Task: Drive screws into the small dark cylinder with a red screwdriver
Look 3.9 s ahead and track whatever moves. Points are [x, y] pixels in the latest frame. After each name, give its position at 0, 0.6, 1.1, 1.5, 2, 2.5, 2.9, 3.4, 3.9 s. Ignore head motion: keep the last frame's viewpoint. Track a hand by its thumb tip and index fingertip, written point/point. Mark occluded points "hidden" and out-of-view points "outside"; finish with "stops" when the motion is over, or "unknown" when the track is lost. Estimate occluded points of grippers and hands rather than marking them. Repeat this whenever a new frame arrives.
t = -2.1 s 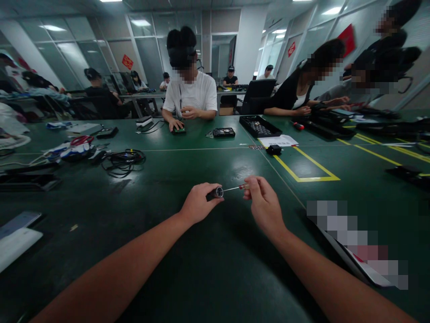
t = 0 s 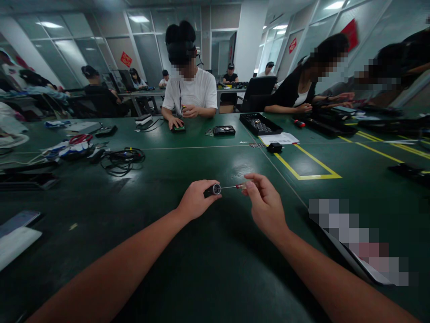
small red screwdriver: [239, 187] [241, 183] [239, 185] [240, 185] [242, 184] [239, 185] [241, 186] [238, 188] [251, 178]
right hand: [247, 181]/[242, 179] [252, 174]/[248, 179] [248, 178]/[243, 180] [251, 178]/[245, 179] [253, 173]/[249, 180] [247, 179]/[242, 181] [251, 179]/[245, 183] [244, 182]/[240, 186] [261, 173]/[254, 173]

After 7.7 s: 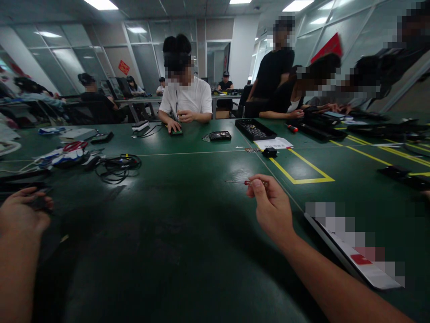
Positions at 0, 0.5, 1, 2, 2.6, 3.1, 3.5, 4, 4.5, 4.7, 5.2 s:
small dark cylinder: [39, 203] [39, 203] [103, 202] [208, 200] stops
small red screwdriver: [247, 183] [246, 183] [245, 185] [241, 193] [232, 194] stops
right hand: [254, 180]/[248, 181] [254, 180]/[248, 182] [250, 181]/[244, 178] [247, 185]/[243, 186] [236, 192]/[234, 188] [241, 187]/[236, 186] [241, 187]/[235, 185] [241, 187]/[236, 186] [249, 180]/[244, 185] [245, 182]/[240, 187] [243, 185]/[238, 185]

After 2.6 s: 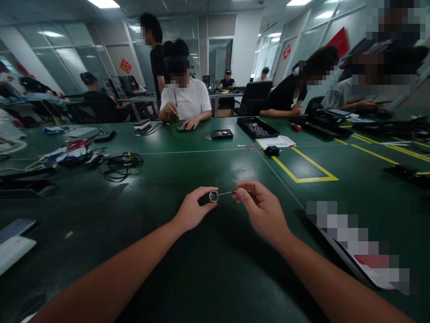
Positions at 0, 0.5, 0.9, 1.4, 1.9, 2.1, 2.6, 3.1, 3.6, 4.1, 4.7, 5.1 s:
right hand: [238, 190]/[235, 187] [243, 185]/[237, 184] [243, 185]/[237, 183] [243, 185]/[238, 185] [251, 178]/[246, 183] [247, 181]/[242, 185] [245, 184]/[240, 184] [245, 183]/[238, 187] [243, 184]/[237, 187] [248, 179]/[246, 187] [247, 179]/[243, 185] [246, 181]/[240, 188]

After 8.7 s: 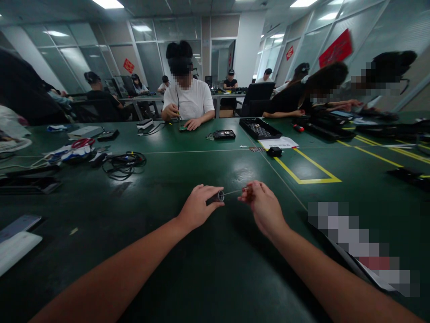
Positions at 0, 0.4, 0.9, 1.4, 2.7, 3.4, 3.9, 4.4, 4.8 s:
right hand: [252, 179]/[247, 186] [251, 179]/[248, 184] [251, 180]/[243, 188] [249, 181]/[244, 182] [250, 180]/[246, 185] [245, 186]/[242, 189] [245, 186]/[244, 188] [240, 189]/[239, 191] [244, 187]/[243, 189]

